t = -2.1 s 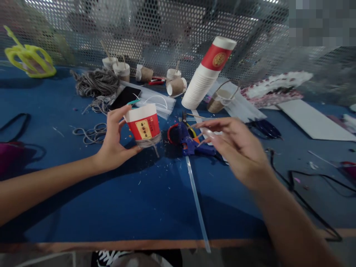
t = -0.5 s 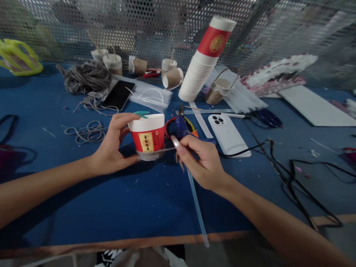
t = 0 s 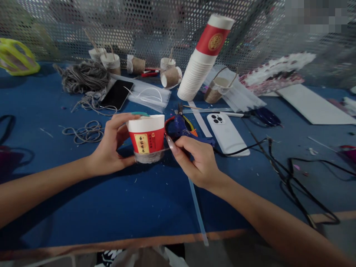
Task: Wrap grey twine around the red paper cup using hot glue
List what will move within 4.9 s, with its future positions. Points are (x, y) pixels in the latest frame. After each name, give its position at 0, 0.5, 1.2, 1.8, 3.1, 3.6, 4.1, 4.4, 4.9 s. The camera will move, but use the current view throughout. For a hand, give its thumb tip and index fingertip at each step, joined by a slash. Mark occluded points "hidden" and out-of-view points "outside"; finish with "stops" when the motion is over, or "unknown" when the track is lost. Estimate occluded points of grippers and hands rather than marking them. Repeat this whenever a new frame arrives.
left hand: (145, 159)/(135, 118) (144, 164)/(134, 118) (143, 154)/(138, 115) (143, 157)/(144, 119) (144, 158)/(145, 122) (145, 156)/(142, 121) stops
right hand: (171, 145)/(177, 159) (171, 147)/(177, 159) (185, 146)/(190, 131) (172, 154)/(173, 152) (171, 153)/(171, 159) (176, 153)/(179, 157) (177, 154)/(181, 158) (179, 152)/(183, 155) (178, 156)/(181, 163)

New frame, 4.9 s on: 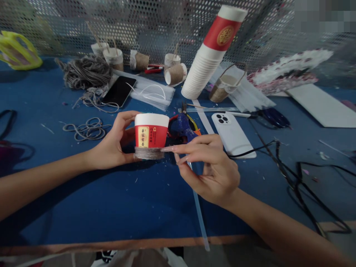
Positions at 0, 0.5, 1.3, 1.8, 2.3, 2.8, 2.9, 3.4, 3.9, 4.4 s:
right hand: (181, 157)/(185, 165) (181, 155)/(185, 163) (181, 155)/(186, 163) (183, 156)/(186, 167) (182, 155)/(184, 165) (181, 155)/(181, 164) (182, 155)/(183, 164) (181, 155)/(181, 164) (182, 154)/(184, 157) (181, 154)/(183, 157)

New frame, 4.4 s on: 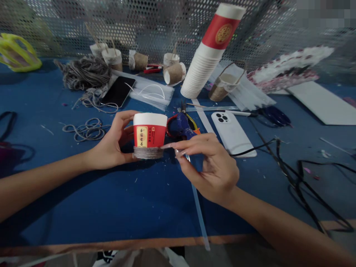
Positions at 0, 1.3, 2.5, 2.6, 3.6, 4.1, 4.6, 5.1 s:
red paper cup with twine-wrapped base: (150, 136) (151, 137) (150, 139) (150, 139) (151, 138) (151, 149) (153, 150) (151, 155)
left hand: (144, 159)/(141, 118) (142, 154)/(147, 118) (141, 152)/(153, 116) (141, 152)/(153, 116) (146, 158)/(144, 118) (150, 165)/(149, 121) (152, 165)/(150, 122) (154, 173)/(142, 131)
right hand: (180, 153)/(182, 157) (176, 157)/(174, 160) (170, 158)/(162, 156) (170, 158)/(163, 157) (159, 172)/(175, 114) (151, 173)/(159, 125) (153, 184)/(164, 121) (157, 175)/(161, 130)

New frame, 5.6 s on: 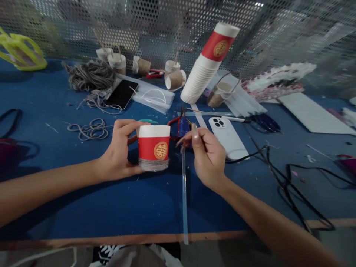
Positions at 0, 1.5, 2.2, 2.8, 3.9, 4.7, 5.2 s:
red paper cup with twine-wrapped base: (154, 148) (153, 145) (153, 146) (153, 146) (139, 129) stops
loose length of grey twine: (91, 130) (91, 130) (91, 130) (91, 130) hidden (101, 110) (111, 74)
left hand: (151, 164)/(145, 123) (151, 165)/(141, 121) (151, 166)/(141, 122) (152, 163)/(145, 123) (102, 125)/(118, 107) (107, 78)/(120, 61) (120, 53)/(120, 24)
right hand: (192, 133)/(181, 140) (186, 158)/(180, 155) (186, 163)/(182, 157) (185, 166)/(182, 161) (175, 156)/(173, 143) (174, 125)/(174, 109) (123, 91)/(137, 100)

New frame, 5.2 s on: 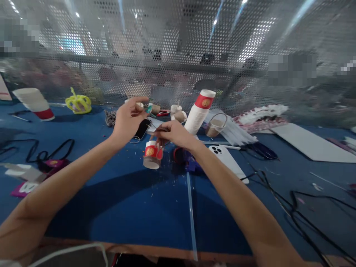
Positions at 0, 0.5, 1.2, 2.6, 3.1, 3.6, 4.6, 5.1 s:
loose length of grey twine: (146, 128) (166, 117) (161, 122) (145, 109) (149, 106) (161, 117) (160, 120) (172, 133)
left hand: (146, 113)/(148, 101) (146, 127)/(151, 124) (129, 120)/(130, 120) (118, 98)/(119, 101) unknown
right hand: (147, 132)/(153, 136) (184, 111)/(190, 122) (195, 103)/(199, 117) (177, 109)/(184, 121) (199, 103)/(203, 114) (215, 98)/(217, 107) (171, 115)/(178, 123) (204, 96)/(203, 102)

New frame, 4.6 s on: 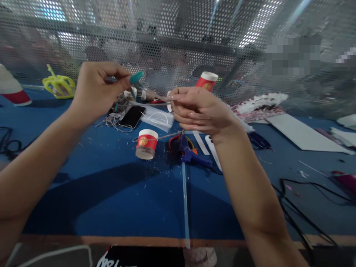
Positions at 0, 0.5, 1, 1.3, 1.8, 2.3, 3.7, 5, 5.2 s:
loose length of grey twine: (156, 104) (170, 120) (180, 136) (158, 165) (154, 188) stops
blue hot glue gun: (189, 154) (189, 154) (189, 154) (189, 154) (189, 154) (186, 150) (189, 145) (183, 155) (181, 157)
left hand: (134, 79)/(133, 83) (131, 101)/(137, 98) (139, 107)/(142, 105) (139, 104)/(144, 105) (137, 104)/(143, 104) unknown
right hand: (169, 96)/(178, 106) (212, 69)/(210, 77) (244, 53)/(235, 71) (163, 157)/(148, 148) unknown

